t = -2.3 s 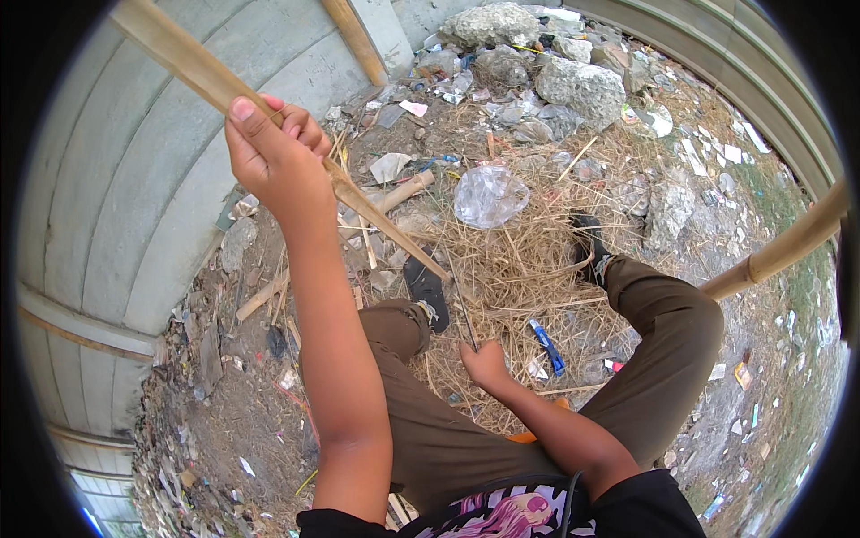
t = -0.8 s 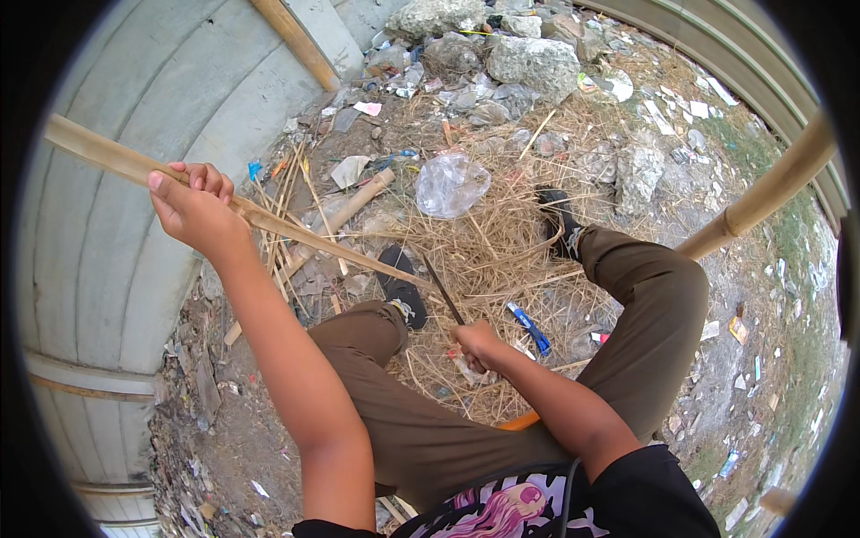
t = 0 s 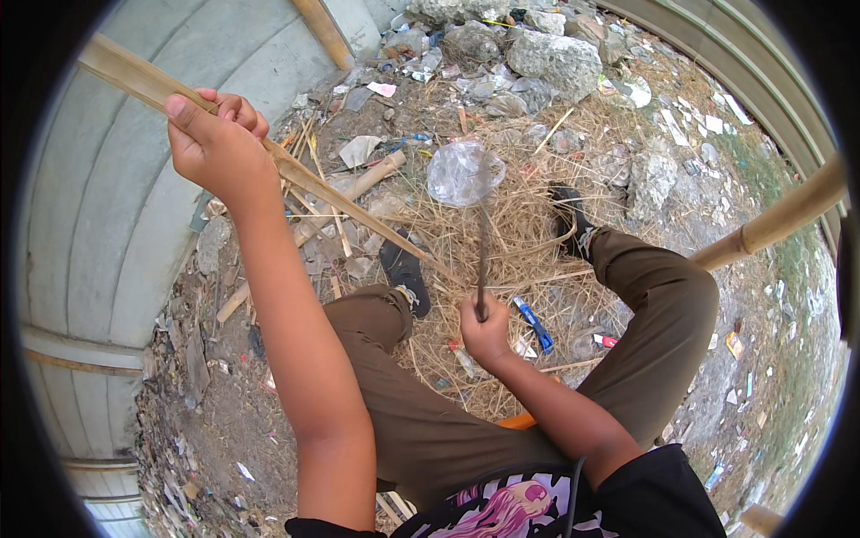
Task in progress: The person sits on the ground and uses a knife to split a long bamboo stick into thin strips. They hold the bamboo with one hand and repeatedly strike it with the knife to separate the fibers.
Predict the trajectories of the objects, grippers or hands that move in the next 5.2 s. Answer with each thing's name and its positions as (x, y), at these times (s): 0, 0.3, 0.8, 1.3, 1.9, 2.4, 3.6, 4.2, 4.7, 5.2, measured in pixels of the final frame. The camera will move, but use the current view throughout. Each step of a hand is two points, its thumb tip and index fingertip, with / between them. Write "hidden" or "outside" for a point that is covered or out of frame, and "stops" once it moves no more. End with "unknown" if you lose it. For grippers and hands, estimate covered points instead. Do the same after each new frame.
long flat bamboo strip: (277, 157) (275, 157) (278, 171) (279, 157) (280, 164) (285, 167) (272, 166) (168, 221) (229, 154) (194, 213)
long knife with wooden handle: (482, 242) (432, 223) (449, 210) (464, 290) (436, 251) (475, 313) (449, 214) (472, 300) (505, 291) (515, 274)
left hand: (169, 97)/(214, 99) (170, 94)/(216, 98) (168, 98)/(212, 101) (177, 80)/(219, 82) (175, 92)/(218, 91) (170, 83)/(224, 83) (163, 95)/(203, 89) (47, 209)/(65, 195) (121, 151)/(176, 121) (37, 259)/(90, 205)
right hand: (456, 303)/(463, 313) (448, 288)/(454, 299) (458, 266)/(466, 280) (464, 324)/(482, 334) (452, 311)/(461, 321) (485, 347)/(493, 355) (460, 297)/(477, 309) (478, 348)/(490, 358) (491, 318)/(500, 321) (489, 312)/(493, 321)

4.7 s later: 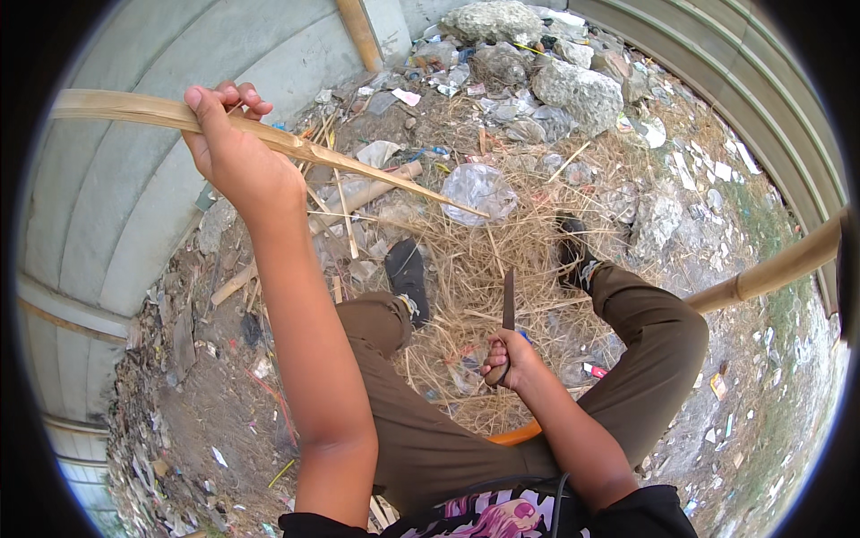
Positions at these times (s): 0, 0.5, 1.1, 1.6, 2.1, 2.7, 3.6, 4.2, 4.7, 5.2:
long flat bamboo strip: (275, 139) (228, 192) (275, 189) (293, 168) (287, 168) (334, 166) (200, 275) (335, 154) hidden (209, 235)
long knife with wooden handle: (508, 312) (520, 297) (483, 197) (472, 220) (475, 280) (392, 237) (486, 217) (750, 56) outside outside
left hand: (162, 111)/(225, 94) (50, 206)/(120, 161) (116, 158)/(182, 176) (211, 70)/(213, 141) (141, 126)/(216, 148) (139, 143)/(256, 131) unknown
right hand: (491, 336)/(499, 340) (491, 330)/(494, 339) (479, 268)/(486, 280) (469, 283)/(476, 293) (463, 316)/(464, 332) (411, 312)/(422, 333) (465, 254)/(457, 275) outside/(620, 3) unknown

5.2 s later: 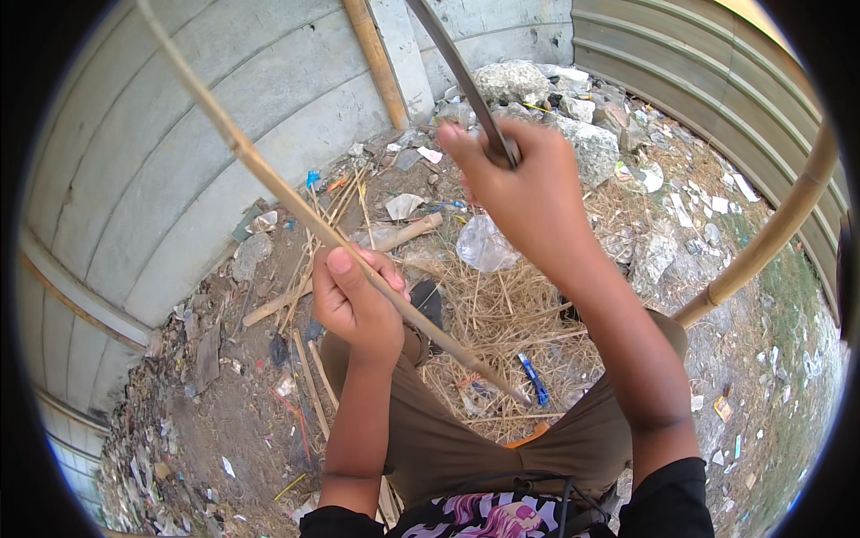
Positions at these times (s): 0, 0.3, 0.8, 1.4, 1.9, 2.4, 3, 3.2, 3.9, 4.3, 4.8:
long flat bamboo strip: (316, 226) (346, 253) (353, 177) (453, 181) (446, 171) (398, 171) (361, 162) (401, 161) (376, 169) (378, 164) (377, 157)
long knife with wooden handle: (464, 78) (504, 248) (481, 290) (493, 304) (482, 315) (474, 315) (502, 255) (475, 309) (468, 278) (469, 297) (476, 292)
left hand: (332, 259)/(365, 263) (426, 260)/(429, 257) (328, 164)/(377, 181) (463, 200)/(476, 222) (450, 186)/(465, 211) (402, 182)/(426, 206) (367, 171)/(389, 185) (397, 169)/(414, 187) (384, 175)/(404, 192) (385, 170)/(403, 190) (380, 163)/(405, 189)
right hand: (439, 145)/(472, 173) (489, 308)/(507, 332) (480, 342)/(484, 356) (482, 354)/(490, 362) (480, 347)/(487, 359) (476, 366)/(483, 370) (486, 330)/(490, 345) (481, 338)/(485, 351) (483, 329)/(489, 343) (475, 342)/(481, 355) (477, 338)/(485, 354)

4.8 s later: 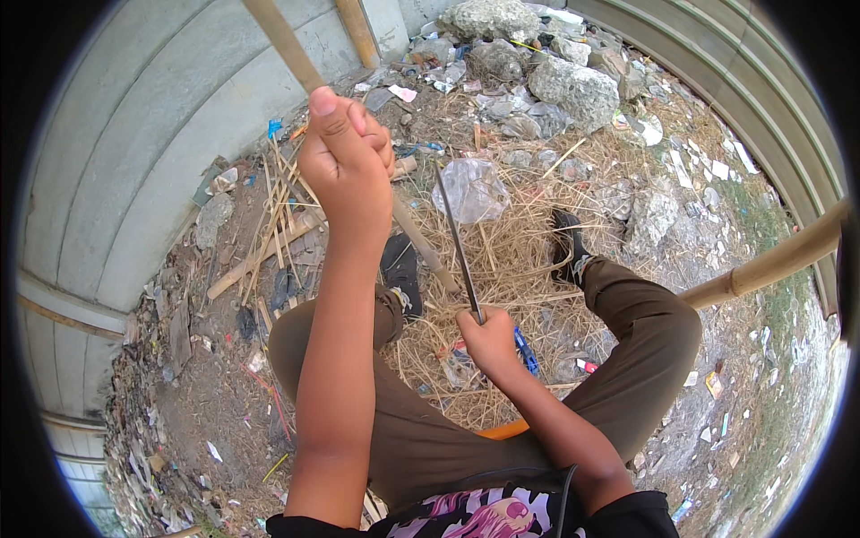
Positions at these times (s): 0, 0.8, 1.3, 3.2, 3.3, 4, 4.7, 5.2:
long flat bamboo strip: (313, 86) (304, 101) (280, 122) (384, 228) (379, 230) (360, 221) (343, 227) (308, 237)
long knife with wooden handle: (461, 256) (456, 284) (459, 272) (468, 294) (468, 299) (549, 219) (467, 245) (485, 314)
left hand: (314, 94)/(360, 131) (306, 112)/(350, 151) (288, 131)/(327, 163) (283, 116)/(337, 147) (281, 119)/(332, 154) (256, 123)/(312, 147) (245, 132)/(299, 150) (189, 114)/(244, 143)
right hand: (463, 312)/(472, 331) (470, 324)/(480, 337) (469, 319)/(480, 333) (472, 315)/(478, 328) (471, 324)/(480, 335) (476, 283)/(483, 306) (463, 286)/(474, 304) (490, 356)/(497, 361)

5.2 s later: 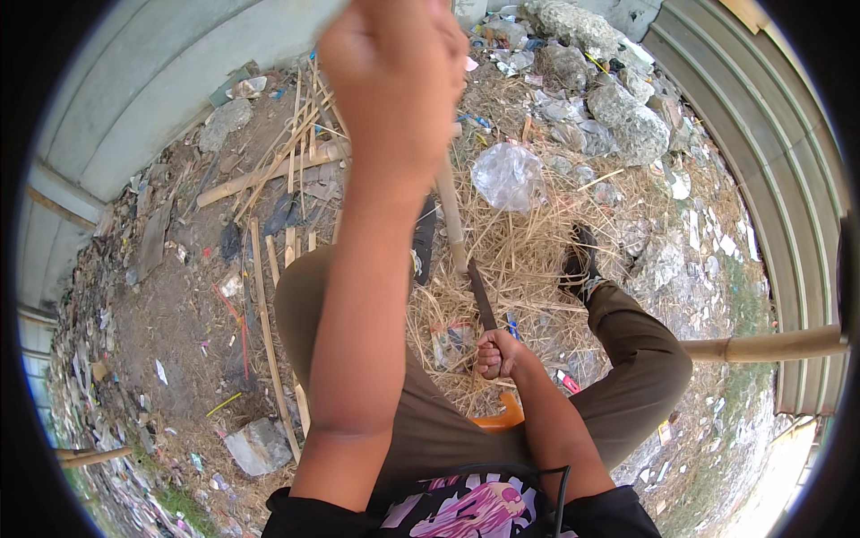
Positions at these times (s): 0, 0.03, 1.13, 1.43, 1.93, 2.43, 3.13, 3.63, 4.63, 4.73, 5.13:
long flat bamboo strip: (443, 175) (430, 148) (536, 194) (543, 208) (613, 47) (613, 18) (620, 51) (513, 212) (537, 195) (526, 207) (563, 26)
long knife with wooden handle: (482, 301) (485, 307) (507, 257) (602, 190) (609, 201) (508, 258) (487, 289) (692, 256) (576, 206) (700, 226) (563, 193)
left hand: outside/(404, 25) outside outside/(497, 72) (566, 10)/(542, 79) (645, 54)/(626, 107) (633, 48)/(591, 96) (646, 57)/(631, 112) outside/(546, 74) (556, 7)/(537, 78) (561, 10)/(546, 80) (580, 29)/(571, 102)
right hand: (476, 344)/(483, 350) (478, 345)/(485, 350) (496, 285)/(499, 304) (553, 254)/(551, 275) (561, 264)/(562, 281) (496, 295)/(499, 309) (483, 297)/(484, 311) (602, 256)/(599, 283) (543, 250)/(541, 269) (601, 243)/(589, 269) (531, 254)/(529, 269)

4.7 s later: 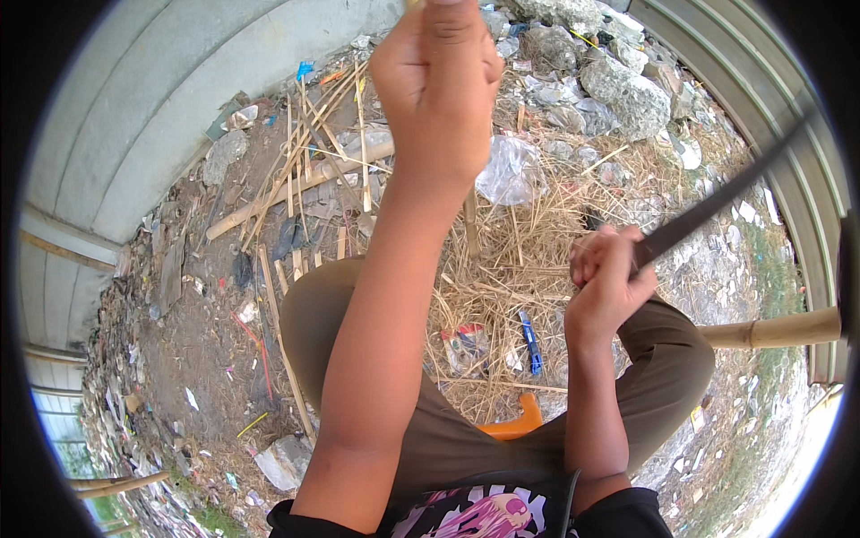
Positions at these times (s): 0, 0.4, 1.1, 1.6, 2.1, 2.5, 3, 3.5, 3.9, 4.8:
long flat bamboo strip: (470, 215) outside hidden hidden hidden (467, 251) (465, 209) hidden hidden hidden
long knife with wooden handle: (712, 204) (560, 183) (666, 231) (571, 257) (484, 238) (484, 255) (489, 268) (493, 273) (497, 245) (482, 239)
left hand: outside/(478, 61) outside/(513, 80) outside/(507, 88) (517, 0)/(525, 95) outside/(460, 60) outside/(474, 71) outside/(479, 67) outside/(505, 64) outside/(466, 56) outside/(424, 59)
right hand: (601, 235)/(591, 265) (533, 252)/(531, 268) (545, 243)/(540, 274) (501, 268)/(504, 289) (483, 282)/(492, 298) (485, 288)/(487, 305) (478, 299)/(483, 311) (490, 298)/(495, 310) (494, 278)/(503, 297) (472, 281)/(478, 298)

